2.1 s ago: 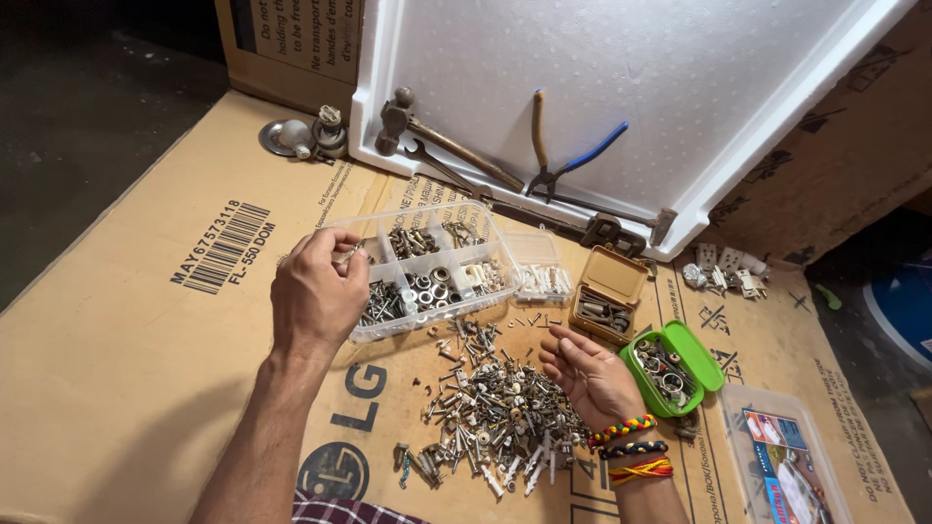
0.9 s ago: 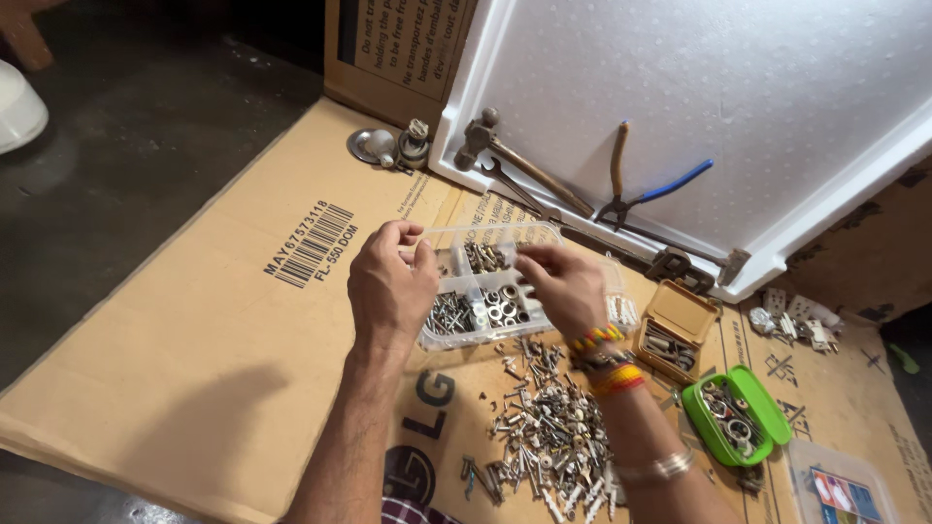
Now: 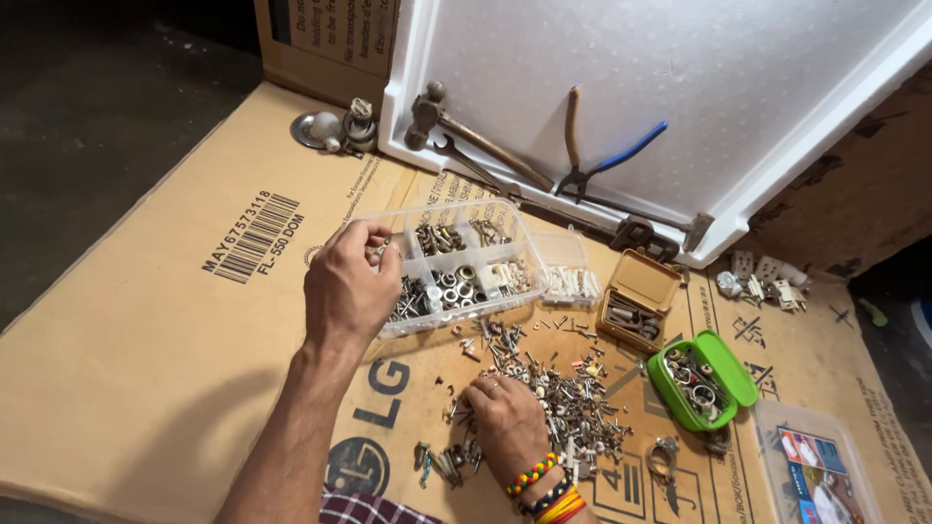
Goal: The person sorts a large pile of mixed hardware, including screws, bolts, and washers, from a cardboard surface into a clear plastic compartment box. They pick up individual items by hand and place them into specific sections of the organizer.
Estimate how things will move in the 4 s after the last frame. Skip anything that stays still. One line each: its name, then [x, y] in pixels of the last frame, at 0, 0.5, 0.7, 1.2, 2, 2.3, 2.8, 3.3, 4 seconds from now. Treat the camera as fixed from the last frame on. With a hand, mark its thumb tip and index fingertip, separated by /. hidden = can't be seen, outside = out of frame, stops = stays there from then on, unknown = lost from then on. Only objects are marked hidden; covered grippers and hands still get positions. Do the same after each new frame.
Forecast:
short silver screw: hidden hidden hidden [524, 369] [508, 386] [497, 371] hidden hidden hidden
left hand: [388, 248]/[385, 239] [391, 247]/[383, 238] [391, 245]/[385, 237] [390, 240]/[382, 231] [354, 226]/[344, 215] [350, 224]/[342, 211] [357, 228]/[347, 216] [378, 237]/[373, 226] [379, 242]/[372, 230]
right hand: [480, 401]/[468, 392] [496, 401]/[489, 407] [504, 401]/[500, 403] [539, 370]/[525, 356] [525, 390]/[517, 374] [507, 373]/[499, 364] [495, 260]/[492, 255] [502, 365]/[500, 351] [501, 378]/[501, 376]

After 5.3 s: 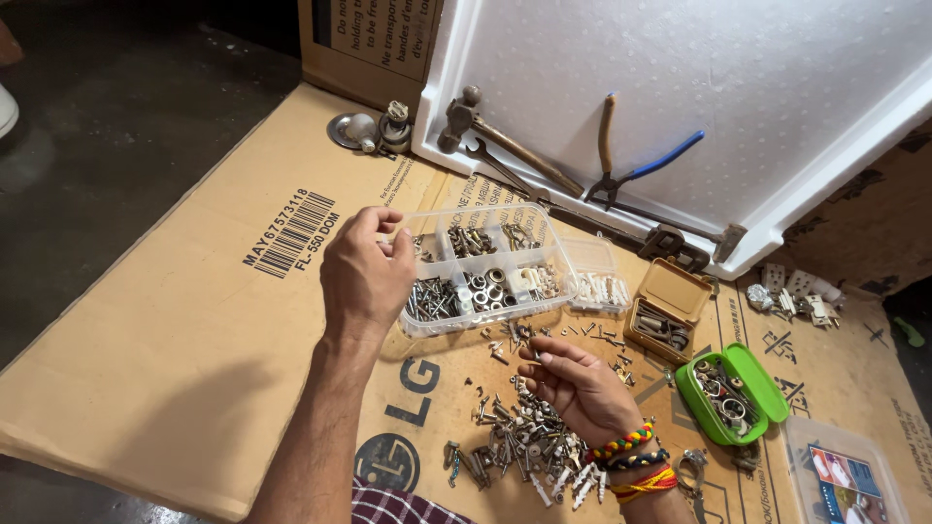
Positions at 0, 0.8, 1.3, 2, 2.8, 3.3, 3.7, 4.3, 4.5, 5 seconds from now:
thin metal screw: [533, 360] [488, 326] [469, 279] hidden hidden hidden hidden hidden hidden hidden
left hand: [403, 231]/[393, 218] [392, 224]/[384, 213] [392, 221]/[383, 210] [342, 202]/[333, 186] [364, 210]/[359, 200] [383, 219]/[380, 211] [388, 226]/[386, 217] [413, 232]/[413, 230] [421, 240]/[417, 236] [425, 242]/[421, 237]
right hand: [552, 356]/[535, 344] [498, 330]/[494, 322] [476, 281]/[476, 276] [410, 230]/[424, 232] [499, 273]/[500, 268] [602, 398]/[603, 387] [550, 404]/[551, 393] [704, 377]/[701, 366] [741, 383]/[741, 374] [592, 383]/[595, 380]

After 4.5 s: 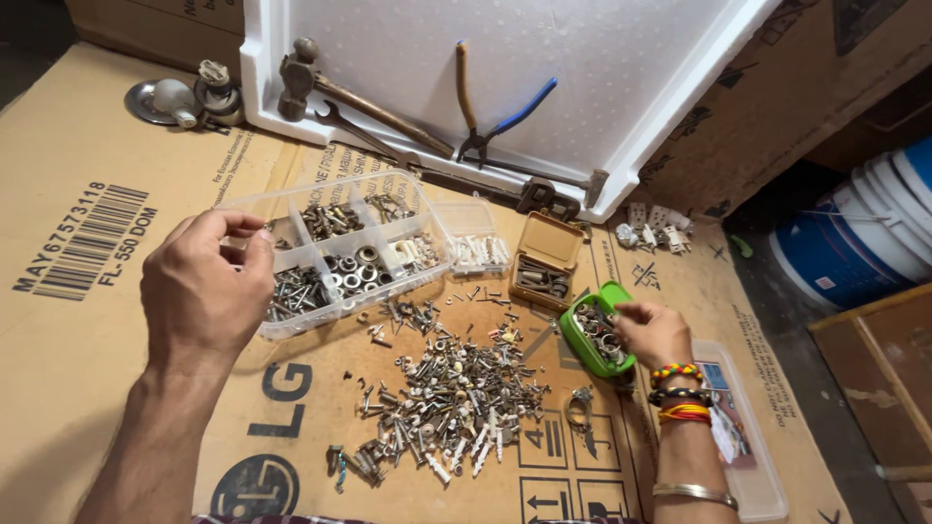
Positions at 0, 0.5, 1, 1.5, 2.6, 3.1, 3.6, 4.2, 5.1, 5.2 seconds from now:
small dark screw: hidden hidden hidden [497, 337] [474, 330] [343, 271] hidden hidden hidden hidden
white plastic wall plug: [438, 467] [438, 467] [438, 467] [438, 467] [438, 467] [438, 467] [438, 467] [436, 450] [450, 234] hidden
left hand: [260, 235]/[255, 231] [265, 237]/[260, 231] [268, 236]/[261, 231] [265, 235]/[258, 230] [254, 230]/[249, 224] [250, 224]/[248, 222] [262, 221]/[260, 220] [236, 216]/[236, 213] [234, 207]/[230, 203] [241, 209]/[234, 204]
right hand: [617, 318]/[618, 310] [488, 347]/[492, 344] [485, 351]/[493, 350] [503, 342]/[503, 340] [481, 341]/[477, 329] [347, 280]/[345, 264] [490, 398]/[490, 381] [458, 447]/[457, 438] [461, 224]/[468, 217] [488, 221]/[493, 215]

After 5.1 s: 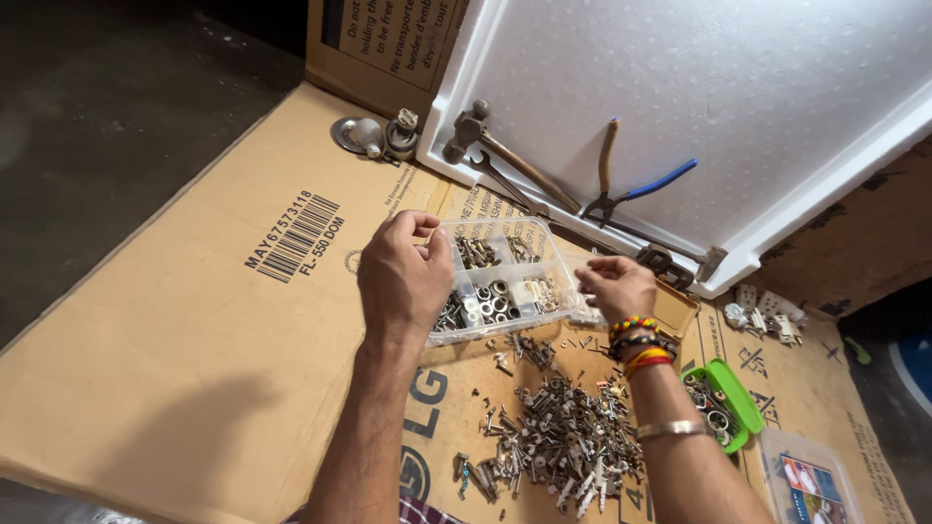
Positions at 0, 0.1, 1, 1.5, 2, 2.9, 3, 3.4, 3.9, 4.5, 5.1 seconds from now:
white plastic wall plug: hidden hidden [573, 487] [573, 487] [603, 441] [595, 303] [586, 298] hidden hidden hidden hidden
left hand: [438, 228]/[433, 225] [443, 231]/[436, 225] [451, 252]/[446, 253] [459, 265]/[452, 260] [455, 262]/[451, 257] [453, 249]/[448, 249] [453, 248]/[449, 248] [457, 248]/[451, 248] [458, 249]/[451, 249] [458, 249]/[451, 250] [457, 260]/[451, 259]
right hand: [585, 273]/[591, 268] [607, 275]/[612, 270] [641, 432]/[641, 426] [601, 481]/[606, 461] [607, 450]/[603, 447] [597, 305]/[598, 302] [594, 300]/[596, 296] [580, 304]/[584, 282] [567, 322]/[593, 276] [555, 328]/[585, 281] [583, 475]/[591, 464]

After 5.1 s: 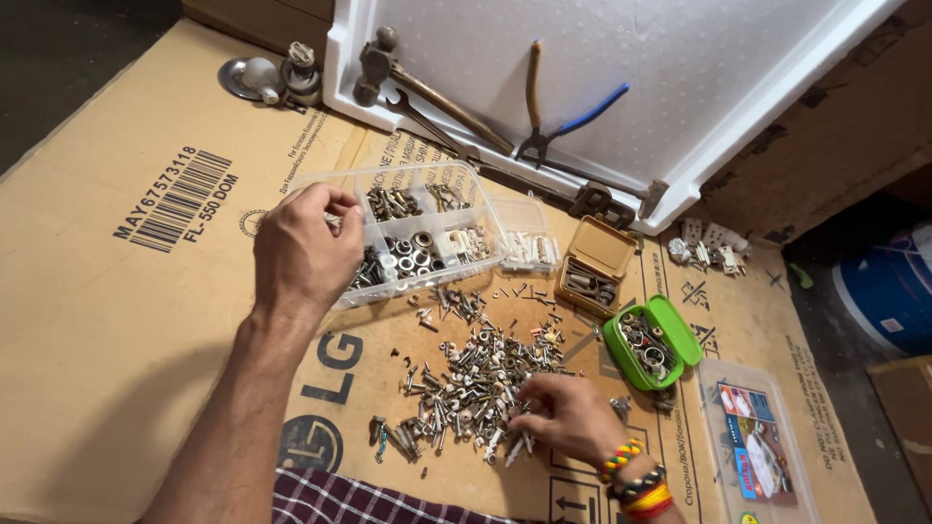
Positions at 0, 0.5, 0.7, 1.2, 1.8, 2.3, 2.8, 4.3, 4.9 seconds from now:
slim brownish screw: hidden [539, 355] [534, 349] [486, 271] [426, 247] [474, 203] hidden hidden hidden
small metal screw: hidden hidden hidden hidden hidden hidden hidden [512, 325] [503, 353]
left hand: [354, 212]/[349, 211] [356, 214]/[351, 211] [353, 213]/[347, 210] [344, 200]/[340, 202] [337, 191]/[335, 193] [339, 190]/[334, 188] [345, 188]/[340, 188] [363, 214]/[356, 214] [342, 191]/[340, 191]
right hand: [518, 419]/[527, 407] [554, 365]/[539, 350] [548, 358]/[536, 345] [490, 282]/[488, 273] [435, 250]/[432, 244] [477, 199]/[477, 197] [499, 242]/[498, 235] [518, 334]/[516, 311] [505, 362]/[503, 340]

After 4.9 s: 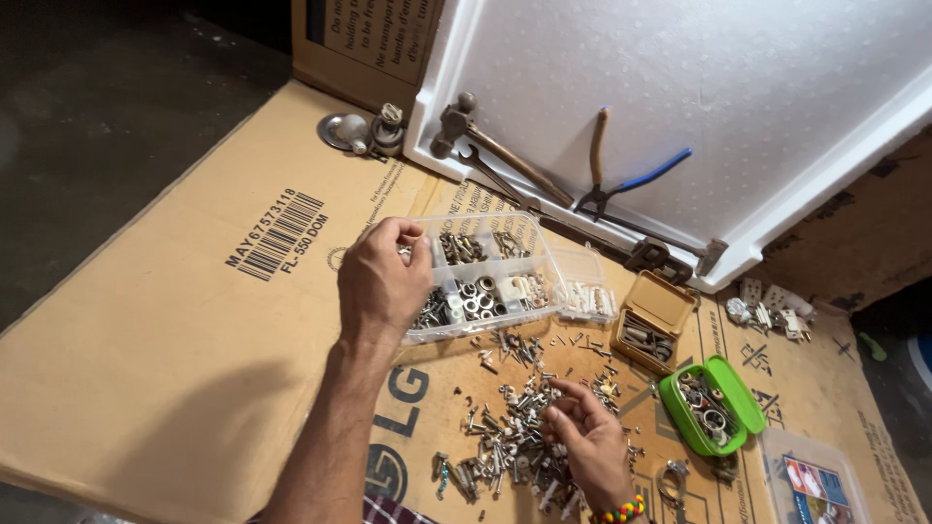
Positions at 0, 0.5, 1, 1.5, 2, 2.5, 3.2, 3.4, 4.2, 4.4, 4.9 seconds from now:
small metal screw: [550, 403] [529, 388] [517, 365] [526, 258] hidden hidden hidden hidden hidden hidden hidden
small white cable clip: hidden hidden hidden hidden hidden hidden hidden [577, 400] [557, 291] hidden hidden
left hand: [421, 238]/[418, 238] [415, 231]/[412, 230] [414, 231]/[412, 231] [414, 231]/[409, 228] [416, 228]/[410, 227] [422, 244]/[417, 242] [428, 257]/[424, 252] [429, 256]/[424, 251] [425, 243]/[422, 244] [426, 244]/[422, 246] [430, 257]/[426, 254]
right hand: [552, 413]/[551, 389] [543, 389]/[533, 374] [527, 376]/[526, 357] [530, 260]/[531, 256] [546, 238]/[544, 233] [621, 407]/[620, 399] [579, 401]/[578, 397] [582, 401]/[581, 393] [561, 291]/[560, 286] [584, 311]/[586, 305] [610, 397]/[611, 388]

